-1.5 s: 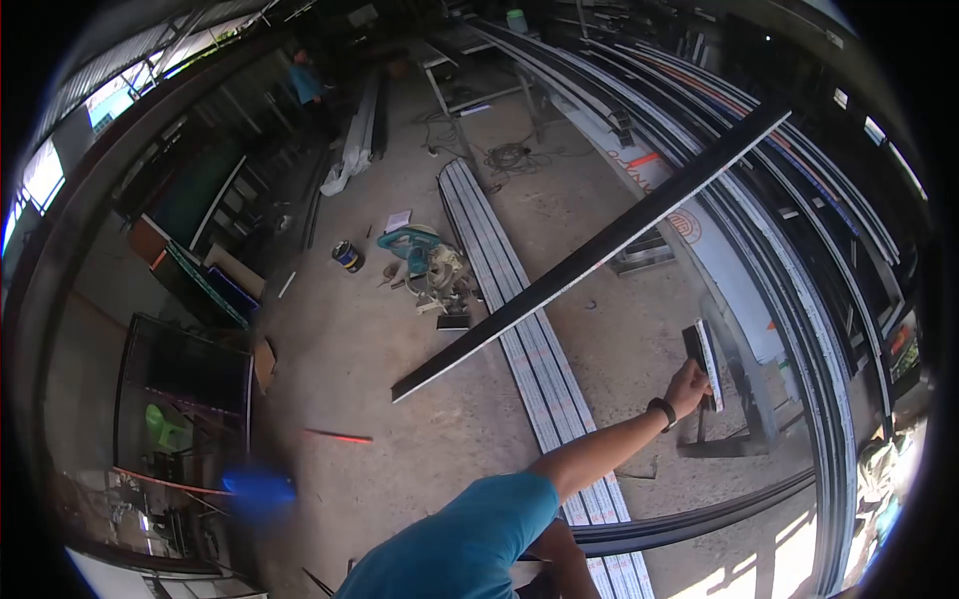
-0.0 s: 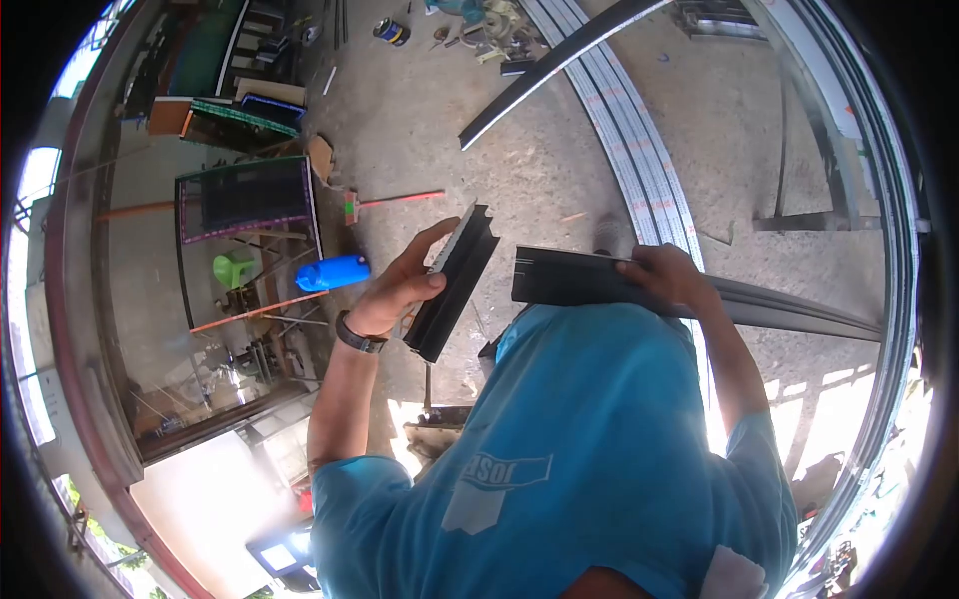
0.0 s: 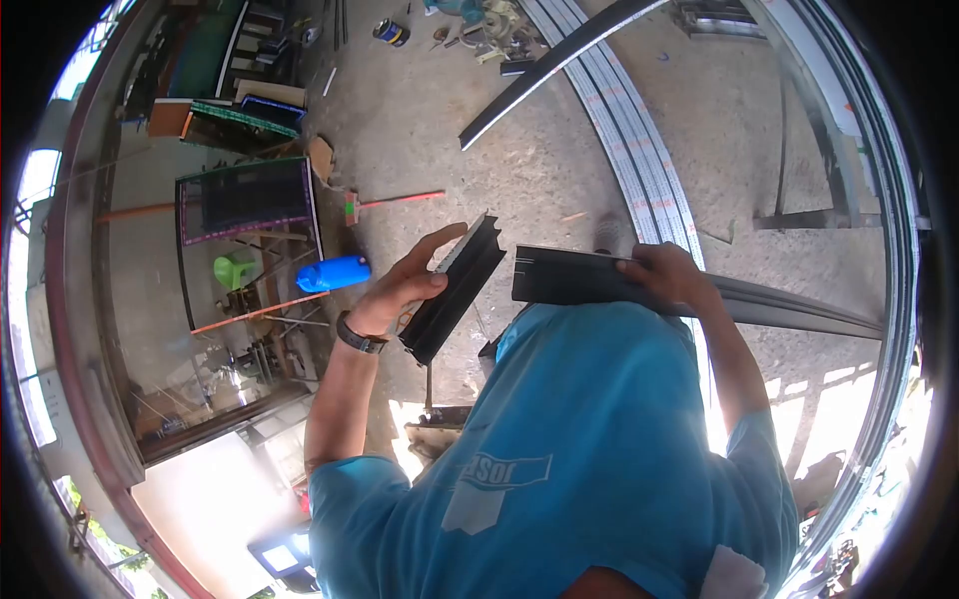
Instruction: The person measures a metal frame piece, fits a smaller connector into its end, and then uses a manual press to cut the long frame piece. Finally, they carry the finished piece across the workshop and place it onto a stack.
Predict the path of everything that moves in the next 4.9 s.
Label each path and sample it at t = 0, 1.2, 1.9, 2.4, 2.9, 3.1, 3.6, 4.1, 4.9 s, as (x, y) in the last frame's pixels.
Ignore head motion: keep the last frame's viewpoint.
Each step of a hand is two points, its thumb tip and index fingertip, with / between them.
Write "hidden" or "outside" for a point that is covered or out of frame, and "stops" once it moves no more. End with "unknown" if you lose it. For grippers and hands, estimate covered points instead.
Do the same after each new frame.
short black metal profile piece: (454, 289) (559, 314) (510, 288) (527, 299) (519, 300) (522, 299) (519, 305) (508, 303) (505, 296)
left hand: (444, 280)/(461, 228) (513, 323)/(535, 264) (528, 317)/(533, 246) (531, 300)/(530, 242) (535, 294)/(523, 244) (532, 296)/(523, 243) (511, 309)/(514, 251) (514, 307)/(517, 255) (521, 310)/(517, 256)

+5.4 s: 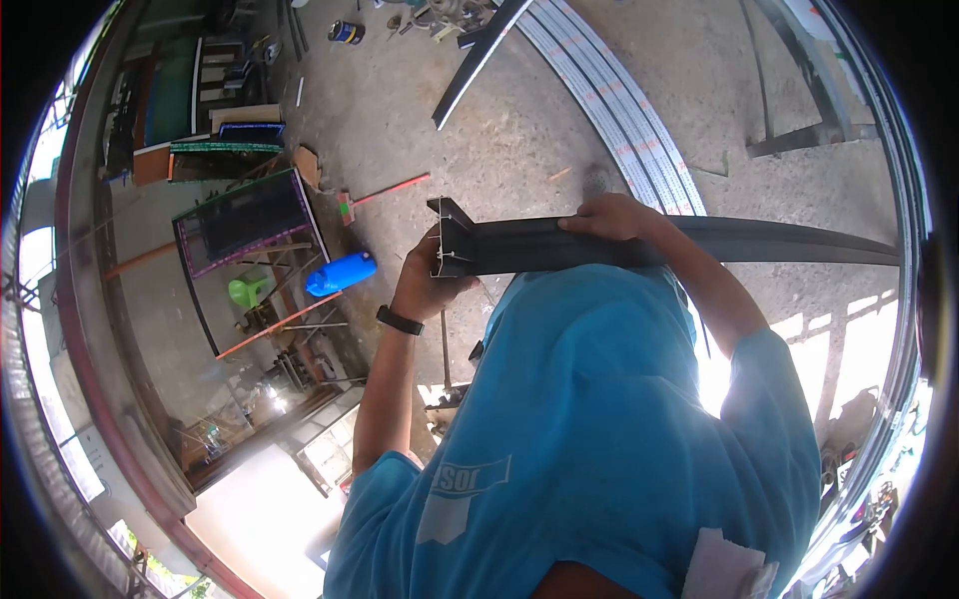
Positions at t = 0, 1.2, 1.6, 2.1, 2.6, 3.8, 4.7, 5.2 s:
short black metal profile piece: (453, 240) (477, 236) (481, 225) (395, 240) (453, 223) (249, 183) hidden hidden
long black metal frame profile: (682, 240) (669, 233) (643, 248) (629, 257) (686, 228) (404, 174) (379, 186) (292, 140)
left hand: (475, 284)/(464, 234) (460, 272)/(447, 208) (459, 285)/(440, 213) (428, 289)/(390, 216) (473, 270)/(460, 243) (259, 200)/(245, 195) (291, 242)/(292, 239) (299, 240)/(300, 239)
right hand: (564, 223)/(586, 229) (562, 210)/(589, 220) (572, 215)/(572, 217) (568, 219)/(595, 226) (568, 220)/(594, 211) (518, 165)/(489, 166) (368, 181)/(357, 187) (240, 177)/(240, 184)

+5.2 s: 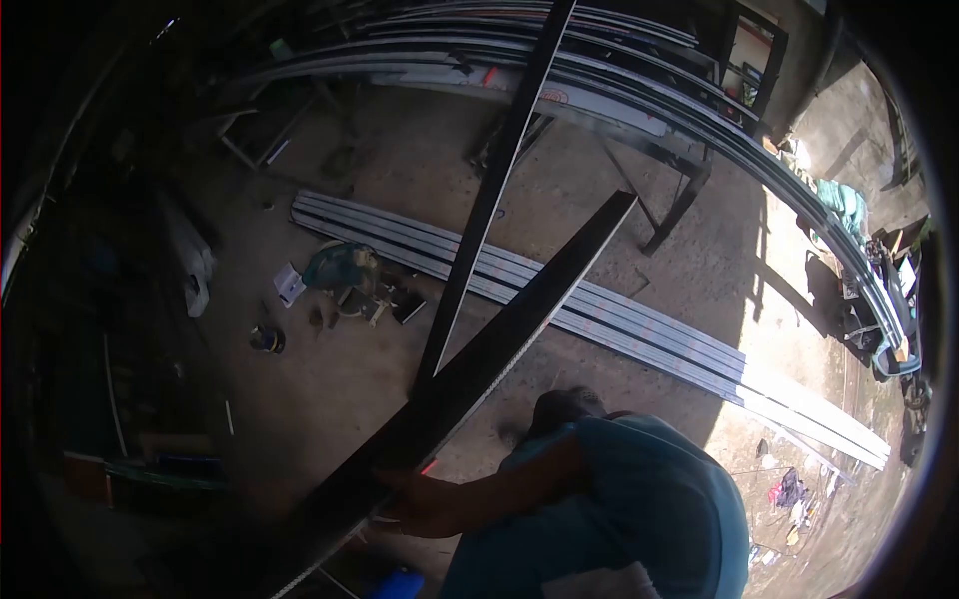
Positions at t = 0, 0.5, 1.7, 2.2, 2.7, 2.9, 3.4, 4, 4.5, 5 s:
short black metal profile piece: hidden hidden (402, 286) (408, 309) (405, 290) (411, 295) (392, 304) (340, 406) (328, 449) (255, 475)
long black metal frame profile: (457, 389) (478, 255) (505, 171) (515, 171) (488, 228) (485, 237) (433, 219) (237, 213) (129, 288) (97, 357)
long black profile with white tape: (496, 177) (496, 177) (508, 170) (505, 164) (481, 225) (477, 235) (418, 217) (214, 224) (113, 301) (93, 370)
left hand: (405, 556)/(397, 558) (351, 522)/(349, 529) (417, 281)/(404, 306) (421, 306)/(410, 329) (417, 289)/(412, 303) (424, 293)/(420, 306) (406, 307)/(402, 322) (353, 397)/(354, 420) (330, 438)/(346, 455) (252, 463)/(267, 476)
right hand: (375, 467)/(364, 484) (413, 402)/(406, 406) (480, 203)/(489, 208) (492, 212)/(498, 210) (508, 192)/(507, 192) (509, 194)/(508, 190) (447, 197)/(442, 195) (244, 250)/(240, 245) (144, 320)/(145, 314) (86, 348)/(89, 350)

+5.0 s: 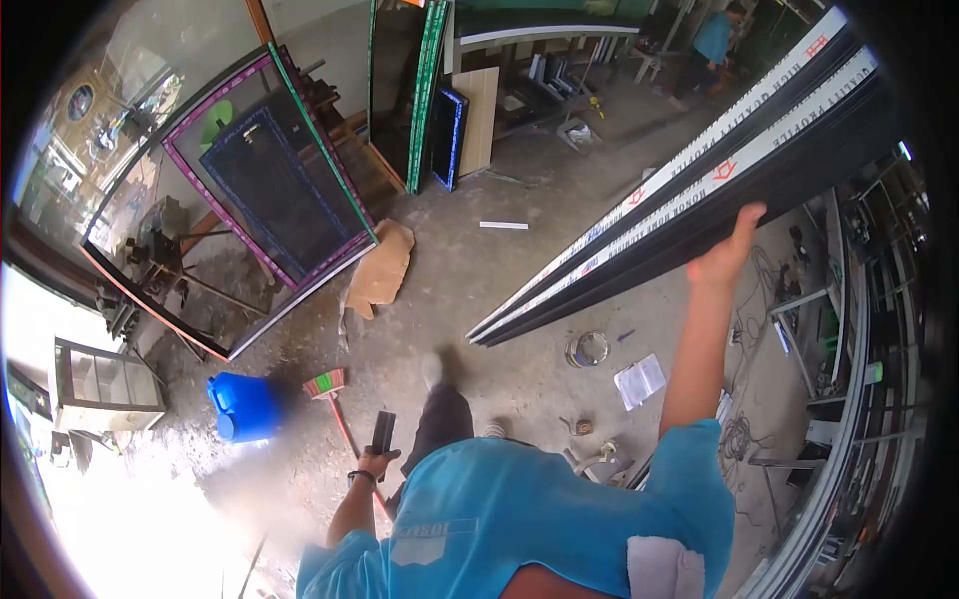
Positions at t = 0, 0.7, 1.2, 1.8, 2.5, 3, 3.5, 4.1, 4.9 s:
short black metal profile piece: (382, 436) (345, 209) (390, 196) (412, 165) (410, 156) (428, 152) (425, 172) (435, 158) (405, 196)
long black metal frame profile: (712, 210) outside outside outside (533, 19) (531, 19) (535, 26) (531, 27) (519, 10)
long black profile with white tape: (682, 168) outside outside outside (519, 24) (520, 21) (522, 27) (519, 27) (510, 13)
left hand: (399, 454)/(381, 453) (358, 224)/(340, 231) (402, 198)/(385, 213) (421, 166)/(399, 179) (414, 163)/(398, 167) (436, 157)/(420, 160) (436, 173)/(418, 180) (446, 158)/(427, 167) (422, 191)/(403, 208)
right hand: (763, 208)/(733, 163) (553, 14)/(541, 21) outside/(527, 5) (540, 32)/(531, 44) (541, 25)/(536, 38) (531, 54)/(552, 44) (537, 52)/(549, 43) (531, 61)/(551, 48) (426, 38)/(417, 31)

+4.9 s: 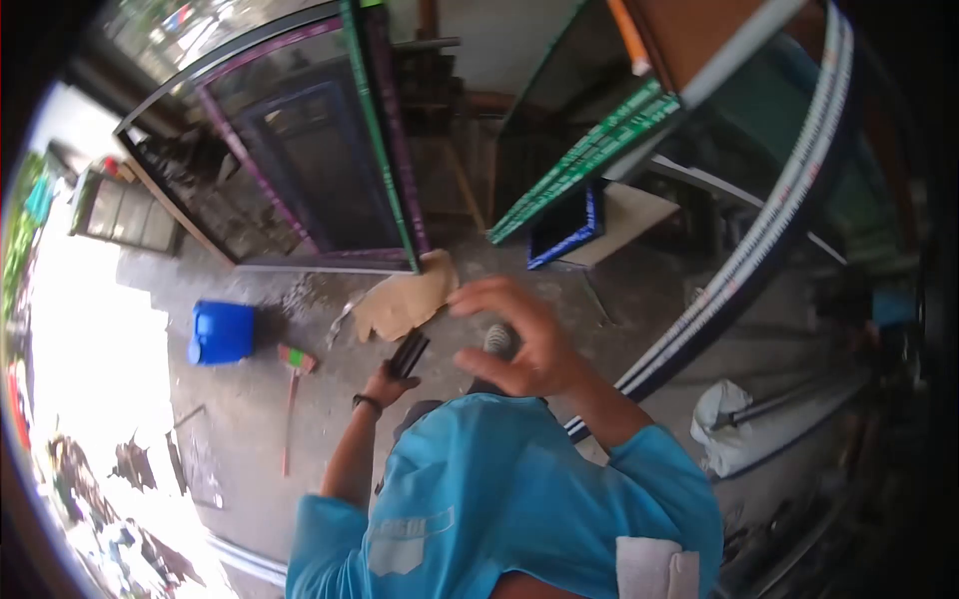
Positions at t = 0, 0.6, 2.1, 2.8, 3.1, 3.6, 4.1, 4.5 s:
short black metal profile piece: (406, 356) (349, 481) outside outside outside outside hidden hidden
left hand: (415, 385)/(395, 369) (362, 475)/(355, 470) outside outside outside outside outside/(234, 593) (260, 595)/(259, 589)
right hand: (470, 363)/(468, 321) outside (318, 516)/(320, 514) (241, 575)/(241, 569) (247, 589)/(247, 582) outside (274, 596)/(276, 591) outside/(335, 598)

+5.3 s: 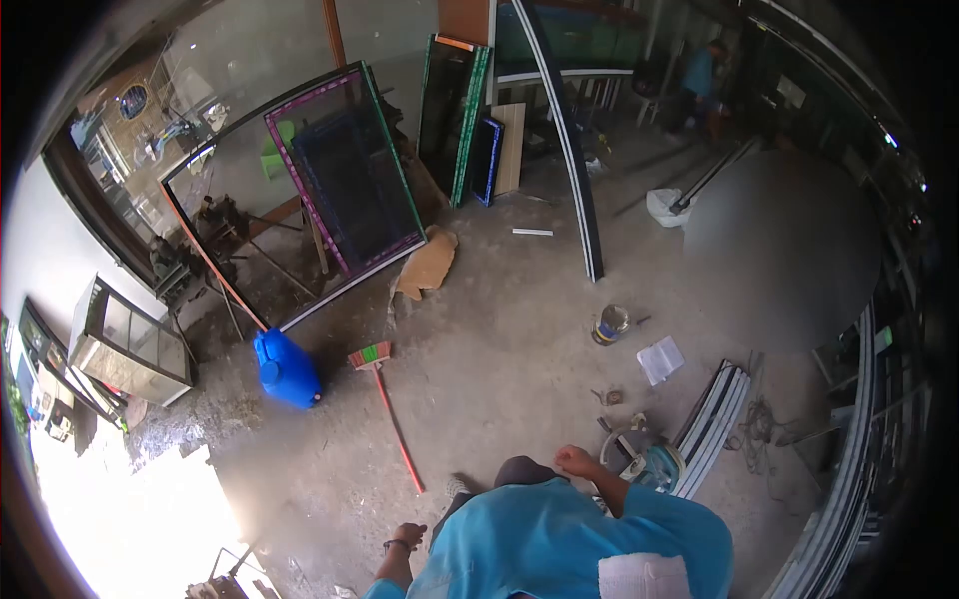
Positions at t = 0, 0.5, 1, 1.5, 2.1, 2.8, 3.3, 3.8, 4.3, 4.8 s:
left hand: (424, 523)/(421, 531) (430, 448)/(421, 448) (458, 488)/(453, 490) (490, 435)/(479, 437) (483, 473)/(475, 476) (485, 449)/(475, 452) (489, 457)/(478, 460) (471, 449)/(466, 453) (479, 423)/(466, 427) (484, 267)/(475, 274)
right hand: (553, 461)/(556, 457) (562, 432)/(567, 431) (576, 406)/(579, 405) (593, 406)/(595, 406) (585, 410)/(588, 409) (586, 408)/(589, 406) (583, 406)/(586, 404) (589, 399)/(590, 397) (600, 347)/(601, 349) (576, 188)/(581, 187)

